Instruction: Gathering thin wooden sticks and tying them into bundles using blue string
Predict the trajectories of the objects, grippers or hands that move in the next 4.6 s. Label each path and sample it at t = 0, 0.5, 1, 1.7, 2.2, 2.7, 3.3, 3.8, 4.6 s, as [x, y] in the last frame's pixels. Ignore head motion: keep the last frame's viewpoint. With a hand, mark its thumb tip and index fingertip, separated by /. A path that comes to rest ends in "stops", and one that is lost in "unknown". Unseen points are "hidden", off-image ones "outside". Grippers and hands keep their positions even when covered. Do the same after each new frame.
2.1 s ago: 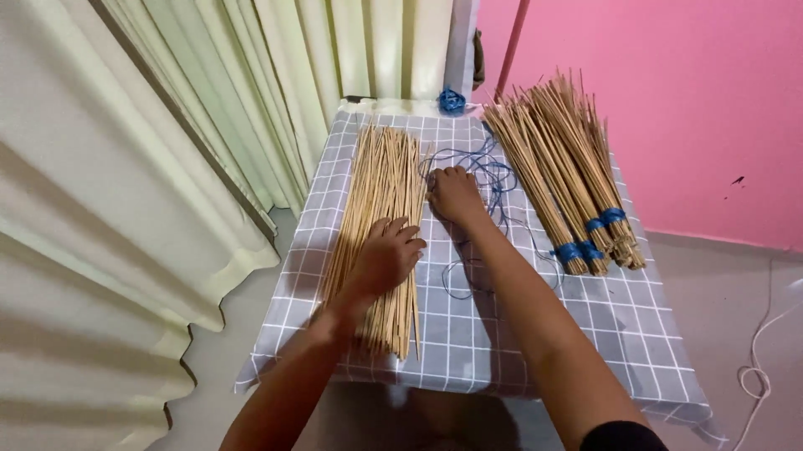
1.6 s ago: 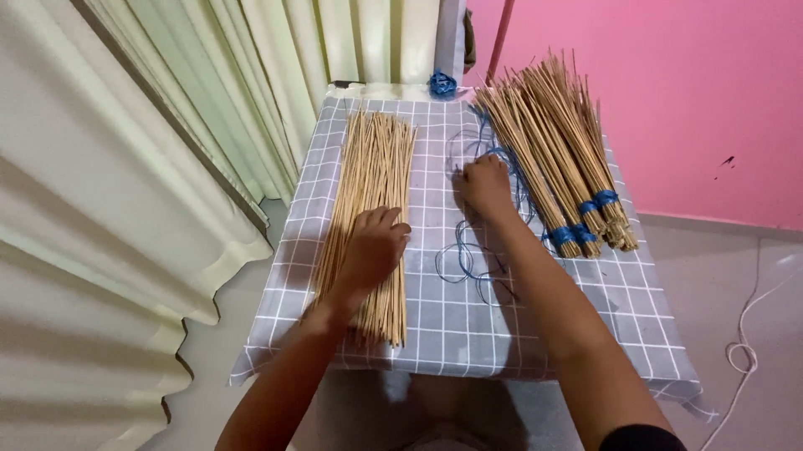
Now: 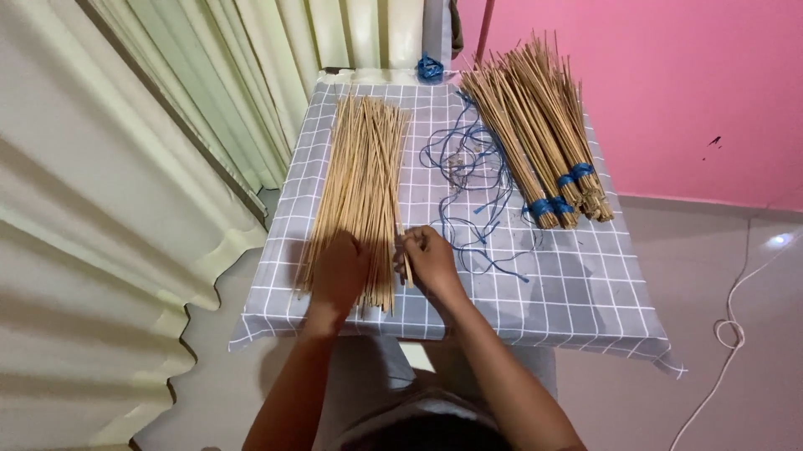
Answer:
handful of thin wooden sticks: [395, 207] [391, 208] [380, 179] [425, 181] [427, 177] [429, 176] [447, 176] [441, 175] [430, 177]
left hand: [359, 244]/[357, 260] [360, 240]/[360, 244] [395, 248]/[396, 251] [368, 238]/[360, 241] [409, 246]/[406, 247] [426, 251]/[423, 254] [395, 253]/[390, 262] [395, 253]/[389, 263] [428, 279]/[420, 280]
right hand: [401, 243]/[399, 243] [399, 247]/[394, 245] [396, 236]/[391, 241] [431, 256]/[418, 255] [431, 257]/[420, 256] [435, 262]/[418, 265] [447, 260]/[434, 269] [442, 262]/[433, 270] [432, 255]/[426, 264]

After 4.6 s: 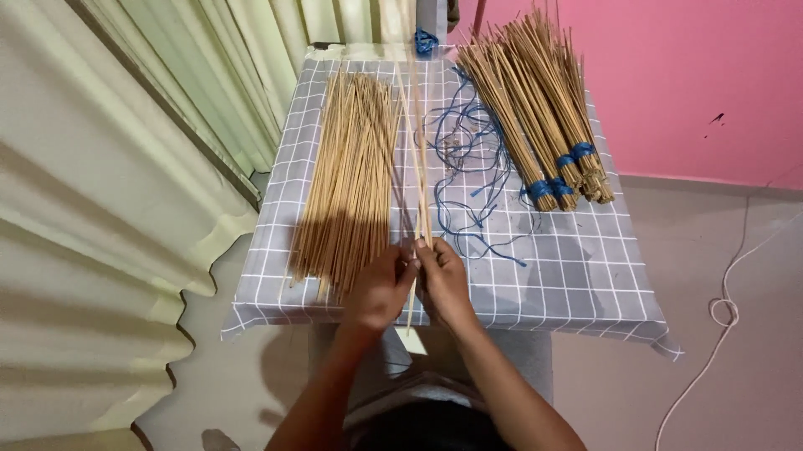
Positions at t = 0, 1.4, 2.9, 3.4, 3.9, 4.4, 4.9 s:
handful of thin wooden sticks: [420, 160] [453, 161] [432, 160] [443, 162] [435, 164] [442, 165] [416, 166]
left hand: [418, 266]/[410, 267] [350, 226]/[344, 249] [345, 246]/[340, 253] [360, 248]/[363, 255] [353, 248]/[340, 245] [340, 250]/[338, 252] [411, 281]/[403, 273]
right hand: [423, 241]/[416, 250] [442, 238]/[430, 241] [436, 241]/[426, 257] [430, 241]/[417, 251] [427, 247]/[417, 255] [430, 246]/[422, 251] [409, 244]/[404, 251]

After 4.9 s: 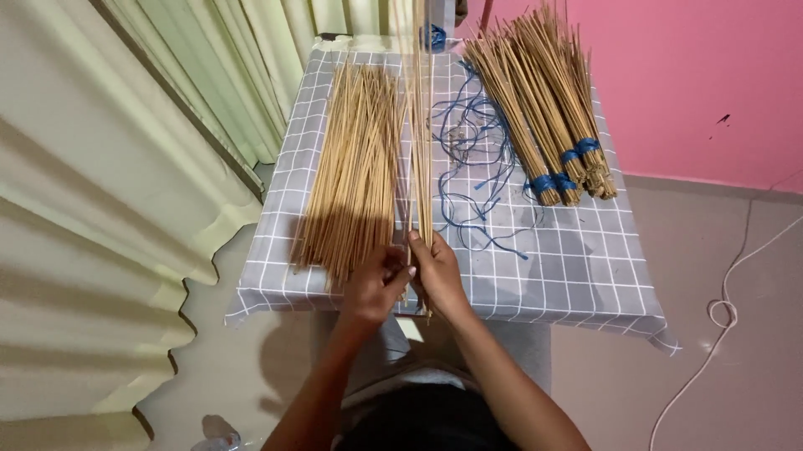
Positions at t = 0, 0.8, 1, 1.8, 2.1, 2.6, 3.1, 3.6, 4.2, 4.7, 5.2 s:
handful of thin wooden sticks: [422, 155] [440, 154] [446, 154] [431, 159] [410, 168] [438, 158] [431, 162] [442, 146] [452, 150] [442, 154] [440, 154]
left hand: [414, 269]/[406, 262] [340, 238]/[338, 247] [336, 238]/[336, 243] [343, 241]/[345, 250] [390, 277]/[386, 276] [341, 240]/[335, 245] [335, 234]/[331, 239] [383, 257]/[386, 253] [323, 238]/[319, 238] [319, 236]/[321, 244] [353, 243]/[352, 243]
right hand: [413, 233]/[407, 240] [431, 234]/[422, 244] [432, 232]/[422, 243] [420, 237]/[415, 248] [402, 237]/[385, 246] [428, 236]/[422, 248] [423, 240]/[417, 252] [416, 222]/[414, 242] [432, 233]/[423, 247] [429, 239]/[420, 250] [422, 232]/[414, 244]

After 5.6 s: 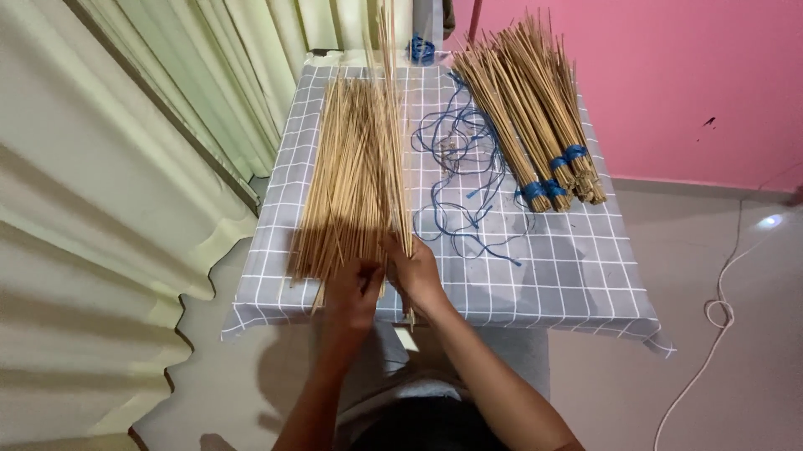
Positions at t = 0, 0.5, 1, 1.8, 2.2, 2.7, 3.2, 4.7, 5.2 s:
handful of thin wooden sticks: [395, 163] [443, 168] [446, 172] [446, 172] [443, 172] [435, 165] [437, 167] [433, 173] [447, 169]
left hand: [382, 268]/[382, 269] [325, 240]/[319, 250] [334, 277]/[328, 280] [334, 248]/[329, 259] [329, 247]/[329, 248] [397, 268]/[395, 267] [374, 250]/[375, 259] [360, 243]/[354, 249] [348, 241]/[346, 243]
right hand: [387, 237]/[388, 253] [432, 250]/[428, 257] [429, 247]/[422, 257] [428, 250]/[424, 262] [428, 252]/[422, 263] [408, 230]/[409, 248] [425, 243]/[421, 256] stops

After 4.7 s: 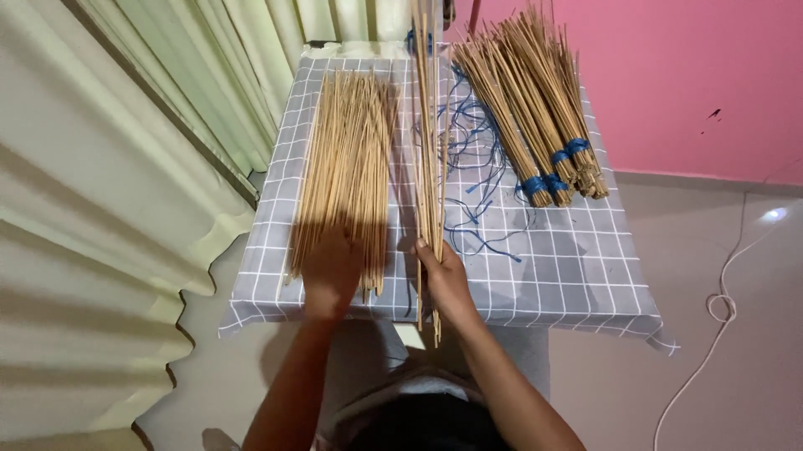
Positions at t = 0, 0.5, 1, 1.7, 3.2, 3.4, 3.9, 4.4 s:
left hand: [355, 239]/[350, 245] [343, 237]/[341, 239] [361, 248]/[361, 255] [340, 240]/[336, 241] [393, 261]/[389, 265] [404, 266]/[401, 268] [354, 238]/[355, 247] [405, 271]/[401, 267]

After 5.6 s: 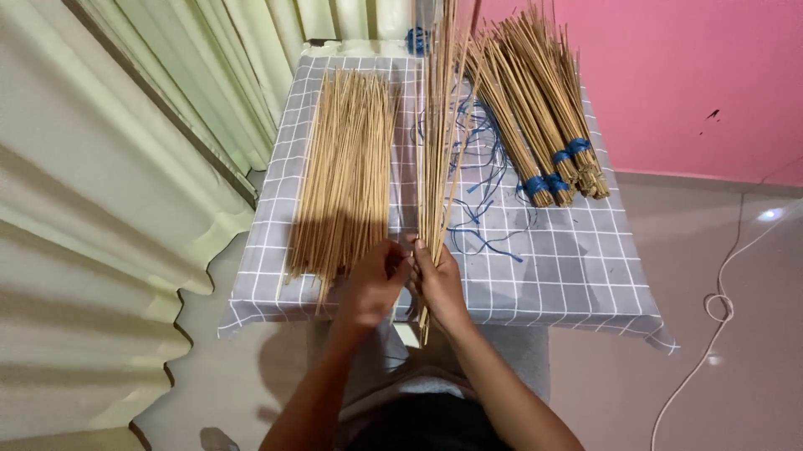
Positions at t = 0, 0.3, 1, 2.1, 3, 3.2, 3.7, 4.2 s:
handful of thin wooden sticks: [435, 163] [446, 159] [478, 118] [397, 128] [437, 172] [436, 175] [441, 176] [458, 142]
left hand: [408, 264]/[406, 261] [409, 266]/[409, 262] [484, 207]/[473, 208] [446, 202]/[425, 180] [343, 284]/[322, 280] [330, 284]/[323, 286] [329, 275]/[314, 288] [412, 278]/[401, 285]
right hand: [421, 239]/[413, 243] [428, 240]/[426, 246] [420, 247]/[425, 271] [406, 260]/[418, 289] [424, 231]/[437, 258] [426, 233]/[439, 258] [429, 234]/[439, 260] [414, 232]/[407, 252]

